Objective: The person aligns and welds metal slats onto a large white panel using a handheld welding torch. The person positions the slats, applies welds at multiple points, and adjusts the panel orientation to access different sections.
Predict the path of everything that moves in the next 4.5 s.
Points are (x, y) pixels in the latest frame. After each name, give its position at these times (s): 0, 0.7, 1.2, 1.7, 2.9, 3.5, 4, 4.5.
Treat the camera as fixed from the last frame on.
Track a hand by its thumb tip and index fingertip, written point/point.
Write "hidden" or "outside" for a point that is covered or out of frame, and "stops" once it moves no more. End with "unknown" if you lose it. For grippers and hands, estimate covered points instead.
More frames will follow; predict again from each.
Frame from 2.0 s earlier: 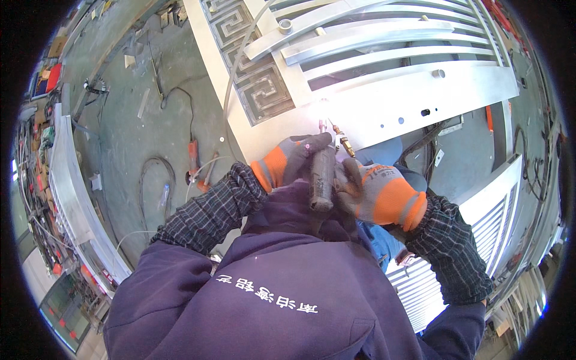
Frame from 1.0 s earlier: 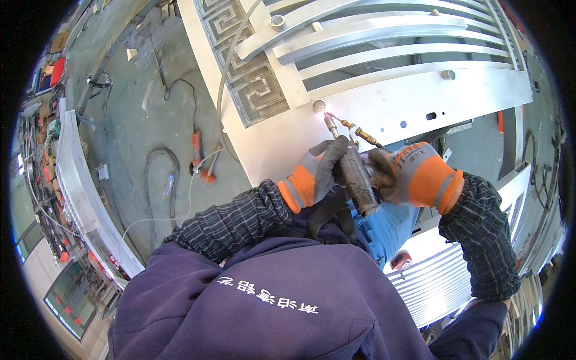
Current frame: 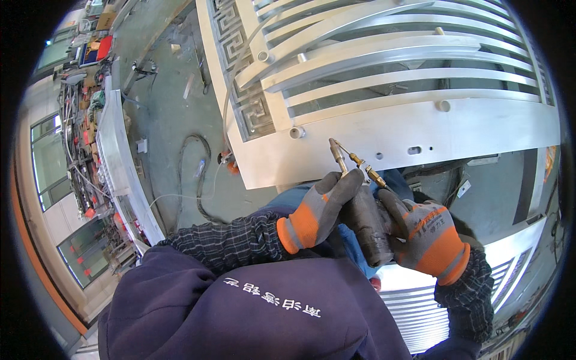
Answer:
handheld welding torch: (364, 220) hidden hidden outside (248, 67) (256, 80) stops
left hand: (357, 209)/(362, 175) (370, 179)/(375, 182) (352, 97)/(358, 93) (375, 51)/(375, 75) (280, 85)/(282, 73) (288, 98)/(287, 85) stops

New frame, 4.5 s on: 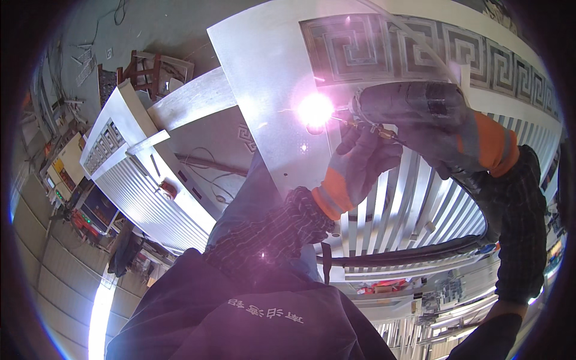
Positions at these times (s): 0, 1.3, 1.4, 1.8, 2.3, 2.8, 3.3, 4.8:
handheld welding torch: (409, 106) (401, 161) (401, 167) (398, 175) (394, 172) (392, 171) (387, 178) (345, 200)
left hand: (367, 128)/(383, 123) (354, 159)/(362, 157) (354, 165)/(362, 162) (347, 154)/(356, 150) (342, 153)/(352, 148) (344, 161)/(356, 152) (341, 165)/(349, 160) (318, 167)/(326, 167)
right hand: (413, 138)/(391, 109) (396, 197)/(391, 178) (396, 201)/(390, 180) (388, 207)/(383, 187) (383, 206)/(377, 186) (377, 211)/(374, 194) (366, 223)/(367, 200) (314, 224)/(317, 208)

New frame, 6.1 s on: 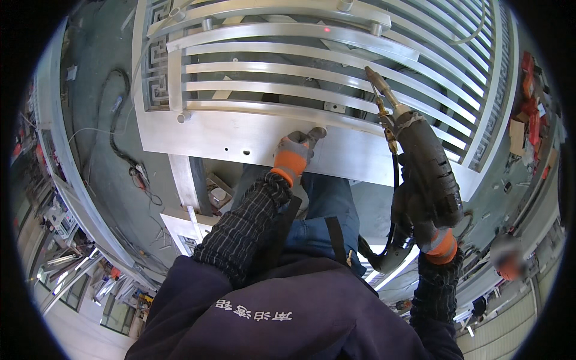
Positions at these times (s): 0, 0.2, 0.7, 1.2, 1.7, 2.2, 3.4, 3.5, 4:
handheld welding torch: (425, 162) (438, 162) (513, 126) (418, 25) (265, 24) (281, 97) (295, 95) (296, 95) (285, 100)
left hand: (320, 134)/(310, 149) (315, 134)/(309, 145) (329, 136)/(331, 143) (334, 140)/(344, 147) (336, 128)/(360, 125) (329, 136)/(350, 123) (324, 136)/(353, 128) (325, 136)/(355, 129) (331, 136)/(357, 129)
right hand: (403, 217)/(404, 189) (421, 214)/(419, 189) (517, 189)/(512, 160) (464, 56)/(440, 38) (308, 29)/(289, 36) (288, 93)/(287, 91) (310, 81)/(291, 88) (310, 80)/(291, 87) (306, 96)/(285, 101)

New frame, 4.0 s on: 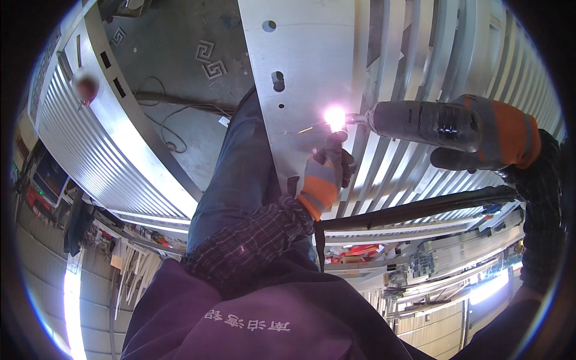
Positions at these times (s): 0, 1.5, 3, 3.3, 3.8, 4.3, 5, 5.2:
handheld welding torch: (421, 123) (429, 155) (362, 198) (373, 198) (376, 206) (363, 211) (369, 227) (394, 245)
left hand: (334, 138)/(349, 161) (379, 149)/(383, 146) (333, 168)/(339, 163) (348, 173)/(354, 164) (348, 169)/(355, 167) (338, 191)/(346, 173) (347, 194)/(351, 194) (371, 219)/(372, 219)
right hand: (437, 168)/(421, 124) (432, 182)/(421, 160) (340, 225)/(339, 209) (352, 229)/(353, 205) (359, 238)/(357, 215) (345, 245)/(347, 222) (352, 253)/(354, 230) (367, 271)/(368, 243)

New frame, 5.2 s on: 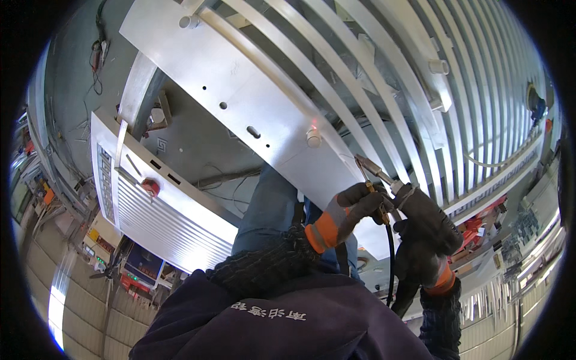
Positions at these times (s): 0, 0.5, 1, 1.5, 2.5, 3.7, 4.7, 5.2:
handheld welding torch: (423, 216) (421, 230) (406, 257) (408, 256) (261, 178) (131, 48) (239, 85) (394, 215)
left hand: (375, 198)/(385, 199) (348, 159)/(359, 161) (353, 186)/(352, 186) (336, 191)/(341, 188) (223, 166)/(242, 170) (151, 135)/(166, 133) (186, 131)/(208, 123) (353, 205)/(357, 200)
right hand: (404, 254)/(401, 225) (407, 261)/(396, 232) (387, 275)/(376, 259) (387, 275)/(384, 251) (258, 238)/(255, 209) (128, 65)/(141, 69) (227, 135)/(234, 126) (378, 243)/(370, 218)

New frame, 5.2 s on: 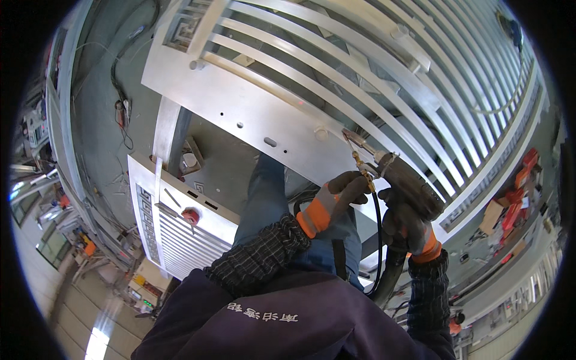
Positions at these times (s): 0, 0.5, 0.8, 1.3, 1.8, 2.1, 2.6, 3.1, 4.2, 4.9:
handheld welding torch: (408, 184) (388, 173) (394, 157) (397, 138) (392, 129) (391, 129) (391, 128) (394, 132) (390, 164) (379, 182)
left hand: (362, 183)/(370, 181) (349, 175)/(357, 164) (356, 167)/(358, 156) (357, 151)/(361, 147) (355, 147)/(357, 145) (355, 147)/(357, 147) (354, 145)/(360, 145) (354, 148)/(361, 147) (354, 169)/(359, 165) (339, 186)/(346, 176)
right hand: (398, 215)/(388, 197) (389, 203)/(381, 182) (399, 183)/(388, 172) (403, 158)/(391, 151) (404, 150)/(391, 142) (402, 148)/(389, 140) (401, 151)/(389, 141) (402, 156)/(390, 146) (390, 189)/(381, 181) (379, 207)/(369, 191)

